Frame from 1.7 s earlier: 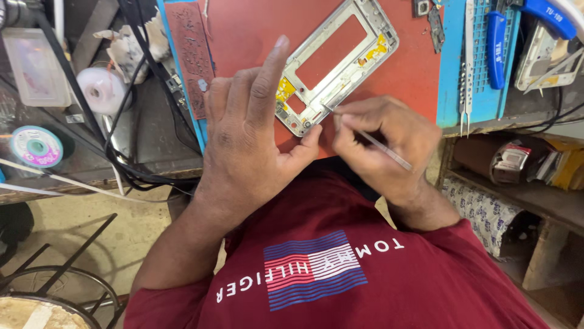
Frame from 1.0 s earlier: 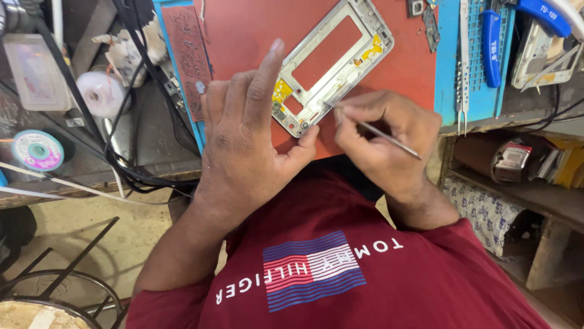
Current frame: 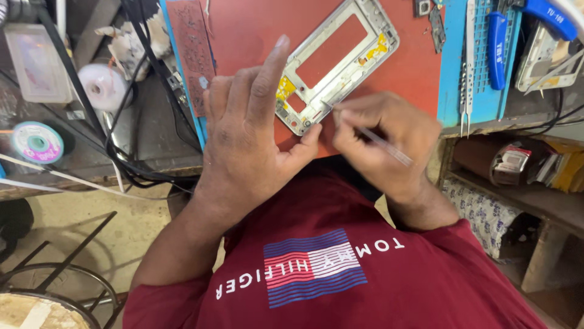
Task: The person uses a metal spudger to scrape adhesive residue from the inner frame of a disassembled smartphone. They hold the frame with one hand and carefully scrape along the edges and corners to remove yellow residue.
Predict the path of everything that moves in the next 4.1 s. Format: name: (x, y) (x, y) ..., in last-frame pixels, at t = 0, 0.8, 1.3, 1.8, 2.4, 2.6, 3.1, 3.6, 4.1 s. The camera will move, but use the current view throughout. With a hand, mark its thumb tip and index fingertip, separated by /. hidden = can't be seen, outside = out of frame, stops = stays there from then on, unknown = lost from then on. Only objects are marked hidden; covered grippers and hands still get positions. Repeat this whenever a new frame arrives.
silver smartphone frame with yellow residue: (333, 62) (335, 61) (334, 61) (334, 61) (325, 52) (326, 52) (329, 58) stops
thin metal spudger: (367, 133) (383, 121) (377, 118) (377, 112) (402, 106) (401, 112) (369, 132) (374, 135) (378, 126)
left hand: (314, 127)/(278, 43) (314, 125)/(278, 48) (315, 125)/(275, 48) (308, 125)/(274, 36) (306, 121)/(257, 37) (310, 122)/(261, 38) (314, 129)/(263, 46) stops
right hand: (340, 117)/(351, 114) (349, 108)/(355, 98) (344, 105)/(348, 99) (344, 98)/(350, 90) (366, 98)/(375, 88) (368, 100)/(373, 92) (343, 117)/(355, 112) (344, 117)/(355, 111) (347, 109)/(360, 107)

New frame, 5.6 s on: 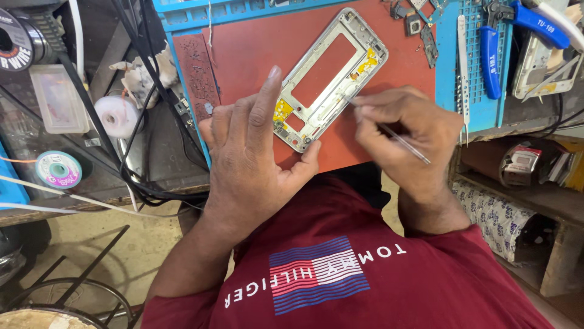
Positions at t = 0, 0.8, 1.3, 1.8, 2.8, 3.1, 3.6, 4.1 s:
silver smartphone frame with yellow residue: (327, 80) (327, 80) (326, 81) (323, 82) (325, 113) stops
thin metal spudger: (388, 131) (393, 126) (389, 123) (389, 120) (388, 120) (394, 110) (385, 123) (383, 117)
left hand: (315, 148)/(272, 74) (314, 148)/(272, 75) (313, 149)/(272, 74) (309, 147)/(268, 72) (349, 147)/(317, 35) stops
right hand: (361, 116)/(370, 113) (368, 109)/(370, 104) (365, 106)/(370, 108) (363, 102)/(373, 100) (360, 107)/(368, 103) (366, 100)/(373, 98) (364, 106)/(370, 106) (361, 99)/(369, 92)

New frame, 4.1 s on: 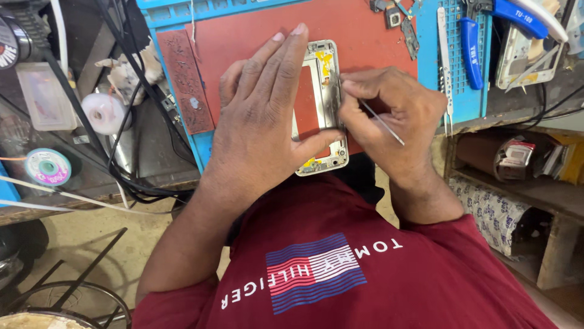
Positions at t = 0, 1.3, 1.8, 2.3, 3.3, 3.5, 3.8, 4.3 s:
silver smartphone frame with yellow residue: (312, 108) (312, 108) (310, 107) (310, 107) (298, 96) (289, 94) (290, 96) (284, 91)
thin metal spudger: (369, 110) (367, 111) (369, 106) (368, 118) (387, 124) (398, 128) (387, 113) (392, 109)
left hand: (338, 143)/(297, 32) (336, 139)/(296, 30) (337, 142)/(298, 29) (331, 142)/(296, 32) (311, 136)/(273, 51) (299, 143)/(246, 61) (298, 140)/(252, 72) (301, 139)/(249, 73)
right hand: (347, 92)/(354, 85) (343, 86)/(352, 85) (341, 88)/(352, 87) (344, 97)/(350, 93) (361, 119)/(365, 105) (365, 112)/(372, 105) (349, 97)/(357, 97) (357, 99)/(368, 94)

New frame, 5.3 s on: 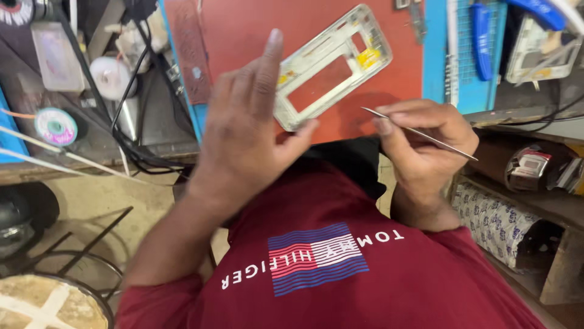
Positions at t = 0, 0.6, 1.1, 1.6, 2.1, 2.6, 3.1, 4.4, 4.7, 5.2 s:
silver smartphone frame with yellow residue: (328, 69) (339, 73) (340, 73) stops
thin metal spudger: (419, 133) (372, 118) (352, 121) (355, 119) (351, 126) (357, 121) (356, 114) (365, 110) (373, 110) (374, 105)
left hand: (315, 126)/(273, 36) (329, 150)/(272, 69) (326, 154)/(273, 71) (328, 151)/(274, 70) (324, 152)/(274, 69) (329, 151)/(276, 66) (328, 148)/(276, 65) stops
right hand: (384, 124)/(400, 122) (339, 100)/(351, 100) (324, 102)/(329, 98) (328, 98)/(337, 96) (321, 111)/(329, 106) (328, 104)/(334, 97) (327, 97)/(336, 92) (332, 95)/(342, 93) (334, 93)/(344, 94) (338, 87)/(350, 86)

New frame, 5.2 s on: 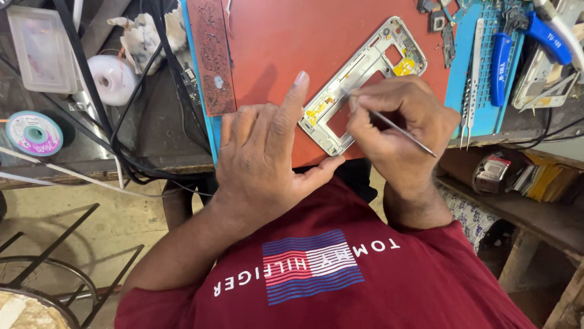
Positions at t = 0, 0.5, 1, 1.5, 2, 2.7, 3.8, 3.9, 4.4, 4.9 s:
thin metal spudger: (389, 122) (371, 133) (379, 127) (386, 124) (382, 124) (407, 106) (419, 93) (414, 99) (425, 83) (428, 87)
right hand: (353, 101)/(366, 102) (347, 117)/(358, 115) (345, 107)/(356, 107) (353, 102)/(365, 103) (353, 107)/(365, 106) (372, 91)/(384, 91) (391, 70)/(403, 74) (383, 75)/(392, 75) (394, 67)/(400, 67) (390, 65)/(400, 67)

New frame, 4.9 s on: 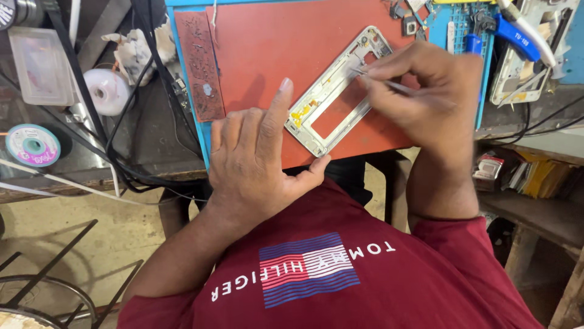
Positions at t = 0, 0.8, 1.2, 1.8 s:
silver smartphone frame with yellow residue: (344, 91) (324, 121) (323, 120) (319, 132)
thin metal spudger: (402, 89) (399, 116) (393, 128) hidden
left hand: (323, 156)/(285, 83) (281, 167)/(277, 104) (281, 167)/(276, 106) (274, 174)/(262, 105)
right hand: (367, 70)/(376, 71) (359, 100)/(370, 103) (356, 112)/(365, 110) (400, 142)/(389, 129)

